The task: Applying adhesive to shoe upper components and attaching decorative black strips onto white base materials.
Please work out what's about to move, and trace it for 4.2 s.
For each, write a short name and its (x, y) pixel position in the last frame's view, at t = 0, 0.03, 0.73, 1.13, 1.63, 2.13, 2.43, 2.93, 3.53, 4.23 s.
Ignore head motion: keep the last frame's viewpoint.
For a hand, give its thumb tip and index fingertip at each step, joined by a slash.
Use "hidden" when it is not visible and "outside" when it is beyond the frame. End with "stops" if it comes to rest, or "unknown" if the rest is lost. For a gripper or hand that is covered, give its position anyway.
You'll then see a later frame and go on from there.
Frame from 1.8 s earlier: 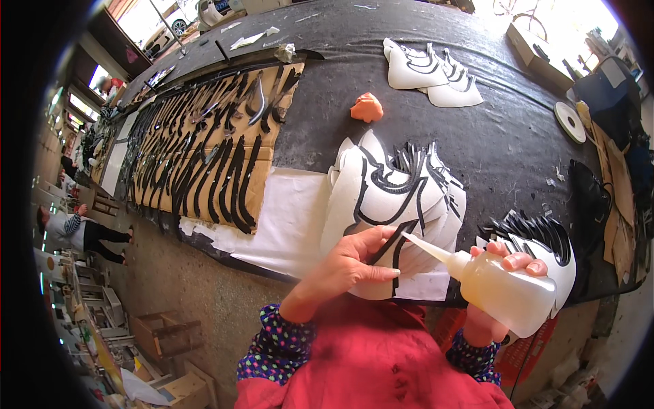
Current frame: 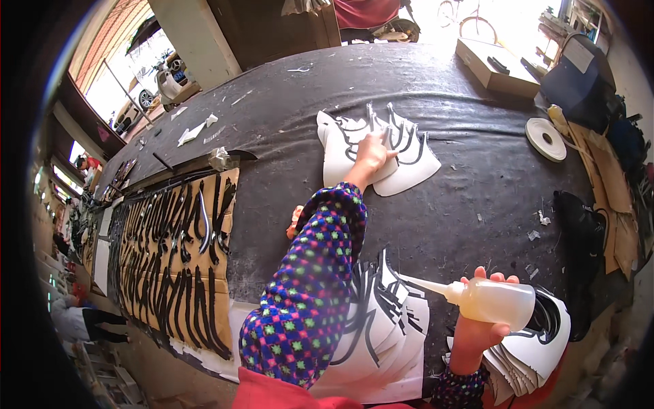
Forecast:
translucent glue squeeze bottle: (493, 303) (492, 302) (505, 315) (544, 347) outside outside outside outside outside outside
white shoe upper with black trim: (350, 348) (350, 348) (350, 348) (320, 355) outside outside stops
left hand: (395, 154)/(383, 137) (397, 154)/(385, 137) (362, 240)/(347, 238) (384, 344)/(366, 323) (348, 400)/(350, 381) (342, 407)/(347, 387) (341, 406)/(345, 383) (343, 404)/(347, 381) (344, 402)/(347, 380) (338, 402)/(344, 380)
right hand: (505, 334)/(511, 275) (506, 334)/(511, 275) (533, 339)/(522, 287) (561, 374)/(564, 320) outside outside outside outside outside outside

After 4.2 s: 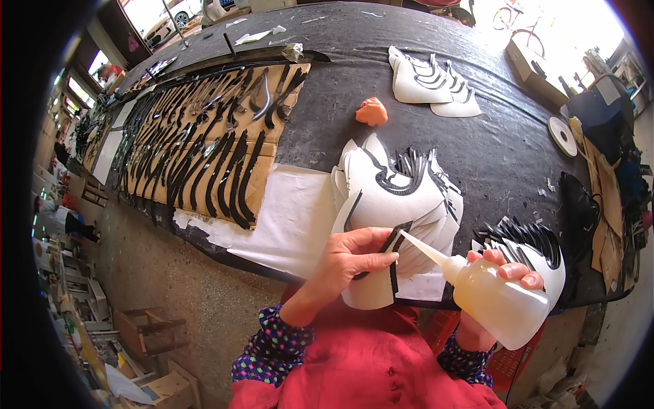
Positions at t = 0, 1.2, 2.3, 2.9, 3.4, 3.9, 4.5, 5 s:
translucent glue squeeze bottle: (496, 300) (505, 294) (509, 269) (534, 200) (536, 207) (534, 202) (542, 250) (532, 256)
white shoe upper with black trim: (363, 271) (363, 273) (356, 280) (383, 71) (406, 99) (414, 92) stops
white shoe upper with black trim: (388, 206) (388, 206) (388, 206) (388, 206) (388, 206) (388, 206) (376, 210) (378, 216)
left hand: (393, 256)/(398, 237) (395, 262)/(402, 240) (378, 265)/(385, 241) (419, 52)/(410, 36) (446, 98)/(440, 78) (431, 181)/(408, 160) (405, 227)/(412, 197) (412, 239)/(408, 229)
right hand: (514, 323)/(524, 285) (521, 316)/(534, 279) (503, 311)/(532, 248) (550, 225)/(548, 187) (549, 235)/(548, 194) (552, 235)/(548, 186) (560, 288)/(561, 228) (549, 294)/(550, 234)

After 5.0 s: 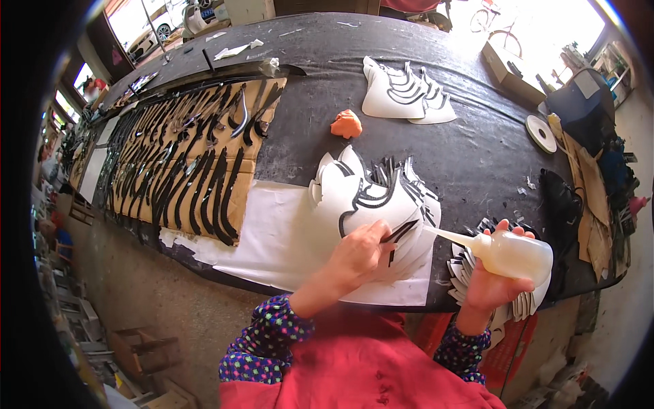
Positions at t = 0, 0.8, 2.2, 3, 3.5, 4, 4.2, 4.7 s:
translucent glue squeeze bottle: (512, 256) (492, 276) (479, 286) (479, 286) (478, 287) (495, 277) (514, 249) (504, 199)
white shoe upper with black trim: (356, 227) (345, 247) (349, 248) (349, 245) (349, 245) (343, 240) (278, 218) (322, 87)
left hand: (391, 247)/(386, 237) (380, 262)/(385, 238) (384, 258)/(390, 237) (380, 256)/(387, 235) (381, 257)/(387, 235) (355, 234)/(359, 217) (237, 160)/(243, 147) (343, 62)/(334, 59)
right hand: (531, 291)/(530, 233) (502, 299)/(518, 254) (500, 303)/(504, 267) (478, 324)/(500, 269) (469, 332)/(504, 269) (499, 309)/(521, 258) (531, 273)/(537, 233) (522, 223)/(520, 187)

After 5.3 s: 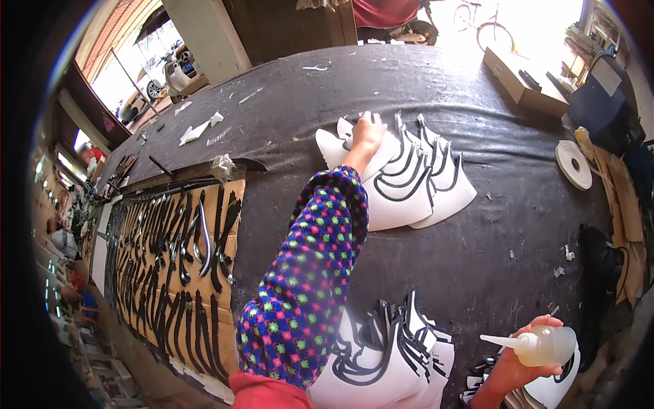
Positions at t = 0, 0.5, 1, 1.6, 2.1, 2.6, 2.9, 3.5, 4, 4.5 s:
translucent glue squeeze bottle: (543, 346) (533, 335) (516, 329) (515, 340) outside outside outside outside outside outside
white shoe upper with black trim: (356, 383) (356, 383) (356, 383) (350, 370) outside outside outside stops
small orange lump: (318, 265) (316, 268) (252, 365) (245, 367) stops
left hand: (387, 127)/(369, 115) (343, 263)/(344, 238) (252, 344)/(243, 327) (408, 372)/(391, 356) outside outside outside outside outside outside
right hand: (552, 370)/(561, 323) (554, 359)/(551, 312) (541, 351)/(532, 304) (538, 366)/(538, 311) unknown

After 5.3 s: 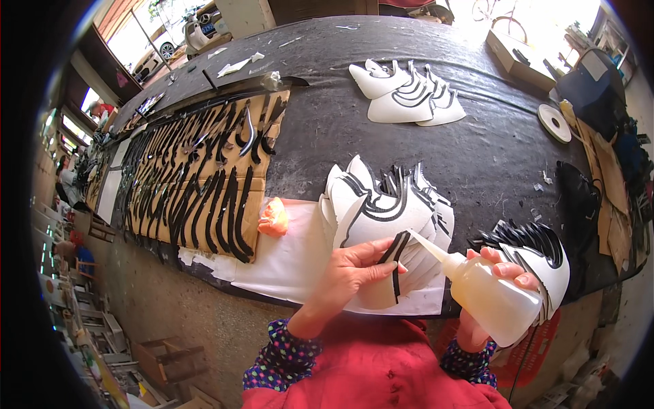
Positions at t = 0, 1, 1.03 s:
translucent glue squeeze bottle: (493, 298) (507, 293) (507, 293)
right hand: (503, 327)/(519, 281) (504, 323)/(531, 275) (503, 327)/(532, 274)

